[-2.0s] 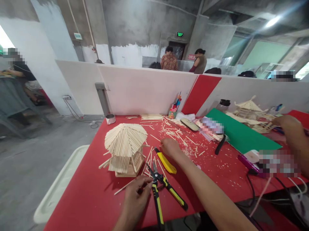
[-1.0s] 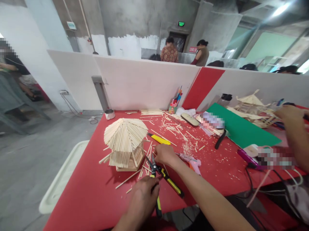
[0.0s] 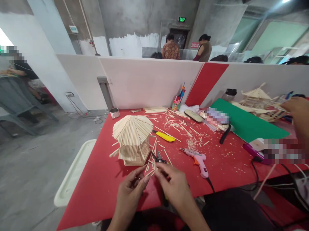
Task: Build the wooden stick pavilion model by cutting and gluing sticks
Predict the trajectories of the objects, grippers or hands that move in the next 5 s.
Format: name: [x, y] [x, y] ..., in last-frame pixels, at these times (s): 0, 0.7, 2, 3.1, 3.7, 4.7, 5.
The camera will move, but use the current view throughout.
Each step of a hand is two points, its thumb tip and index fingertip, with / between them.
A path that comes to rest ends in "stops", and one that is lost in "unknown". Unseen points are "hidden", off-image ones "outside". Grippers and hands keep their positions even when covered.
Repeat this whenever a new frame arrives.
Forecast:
black and yellow snips: [160, 160] [162, 170] [163, 162] [164, 162] [181, 160] [167, 182] [167, 185]
short wooden stick: [150, 174] hidden hidden [154, 167] [157, 165] [158, 171] [160, 171]
left hand: [147, 175]/[148, 173] [144, 173]/[145, 178] [150, 166]/[153, 168] [158, 170]/[155, 169] [161, 167]/[157, 167] [163, 173]/[160, 172] [163, 174]/[163, 179]
right hand: [159, 169]/[155, 165] [167, 166]/[167, 161] [167, 165]/[163, 161] [161, 178]/[170, 158] [191, 166]/[170, 163] [174, 208]/[168, 174] [173, 212]/[168, 176]

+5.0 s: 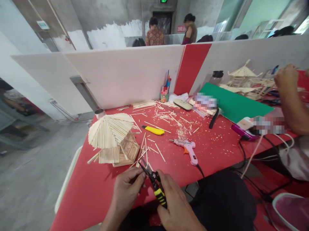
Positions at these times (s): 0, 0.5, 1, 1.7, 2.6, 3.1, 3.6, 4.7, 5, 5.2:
black and yellow snips: [155, 182] [153, 184] [155, 191] [151, 190] [158, 174] [149, 168] stops
short wooden stick: [145, 171] [143, 174] [142, 178] [139, 176] [138, 172] [122, 178] [95, 179] [97, 163] stops
left hand: [148, 173]/[149, 178] [145, 177]/[145, 181] [145, 178]/[144, 186] [141, 175]/[141, 187] [142, 173]/[139, 185] [125, 179]/[125, 190] [96, 182]/[101, 183] [98, 168]/[102, 171] [98, 167]/[102, 173] [98, 167]/[102, 170]
right hand: [164, 207]/[157, 172] [163, 214]/[154, 175] [163, 225]/[150, 180] [143, 207]/[141, 186] [156, 192]/[154, 168] [143, 170]/[140, 165] [99, 172]/[95, 171] [104, 180]/[95, 168] [107, 175]/[100, 163] [108, 175]/[100, 161]

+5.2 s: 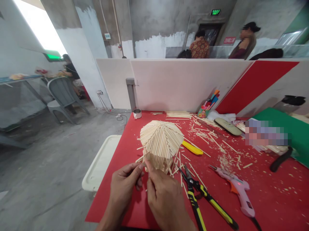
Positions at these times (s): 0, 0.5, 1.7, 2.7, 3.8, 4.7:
pink hot glue gun: [238, 186] [238, 186] [250, 179] [199, 173] [220, 193] [212, 203]
short wooden stick: [143, 160] [143, 160] [142, 169] [141, 174] [164, 222] [172, 227]
left hand: [144, 165]/[145, 169] [143, 164]/[144, 169] [143, 174]/[142, 177] [141, 177]/[142, 180] outside outside/[168, 230]
right hand: [152, 177]/[145, 159] [152, 177]/[145, 158] [238, 191]/[242, 196] [184, 180]/[196, 183] [218, 226]/[213, 207] outside/[210, 211]

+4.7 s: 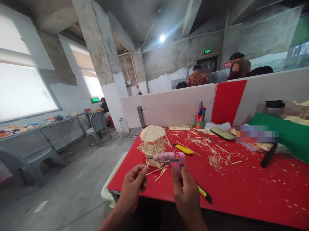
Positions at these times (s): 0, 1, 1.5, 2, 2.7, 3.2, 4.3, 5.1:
pink hot glue gun: [172, 160] [170, 161] [172, 160] [172, 159] [171, 159] [171, 160] [166, 156] [157, 147]
short wooden stick: [148, 165] [150, 164] [150, 164] [150, 164] [150, 164] [150, 165] [145, 163] [133, 155]
left hand: [148, 166]/[148, 171] [150, 167]/[150, 172] [150, 167]/[150, 171] [150, 167]/[150, 171] [151, 167]/[150, 172] [150, 168]/[150, 172] [144, 165]/[146, 169] [132, 156]/[136, 159]
right hand: [173, 171]/[173, 167] [172, 172]/[172, 164] [173, 172]/[173, 170] [173, 172]/[174, 164] [172, 172]/[173, 165] [172, 172]/[172, 165] [166, 168]/[169, 161] [151, 155]/[161, 151]

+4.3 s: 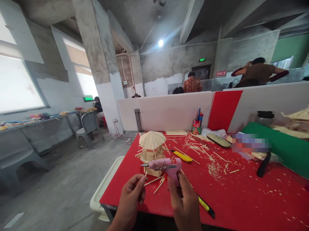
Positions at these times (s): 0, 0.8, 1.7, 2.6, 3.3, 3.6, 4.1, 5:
pink hot glue gun: [168, 167] [160, 156] [158, 159] [164, 159] [165, 159] [168, 160] [170, 161] [165, 160]
short wooden stick: [146, 174] [132, 164] [131, 165] [136, 165] [141, 165] [144, 169] [143, 167] [145, 161]
left hand: [146, 177]/[147, 181] [131, 166]/[135, 169] [129, 168]/[134, 169] [136, 166]/[138, 170] [143, 169]/[143, 174] [144, 172]/[144, 177] [143, 169]/[145, 172] [145, 162]/[147, 166]
right hand: [170, 181]/[172, 172] [154, 167]/[164, 161] [149, 170]/[159, 168] [155, 169]/[169, 164] [157, 169]/[171, 165] [158, 169]/[173, 166] [162, 170]/[175, 168] [161, 167]/[171, 164]

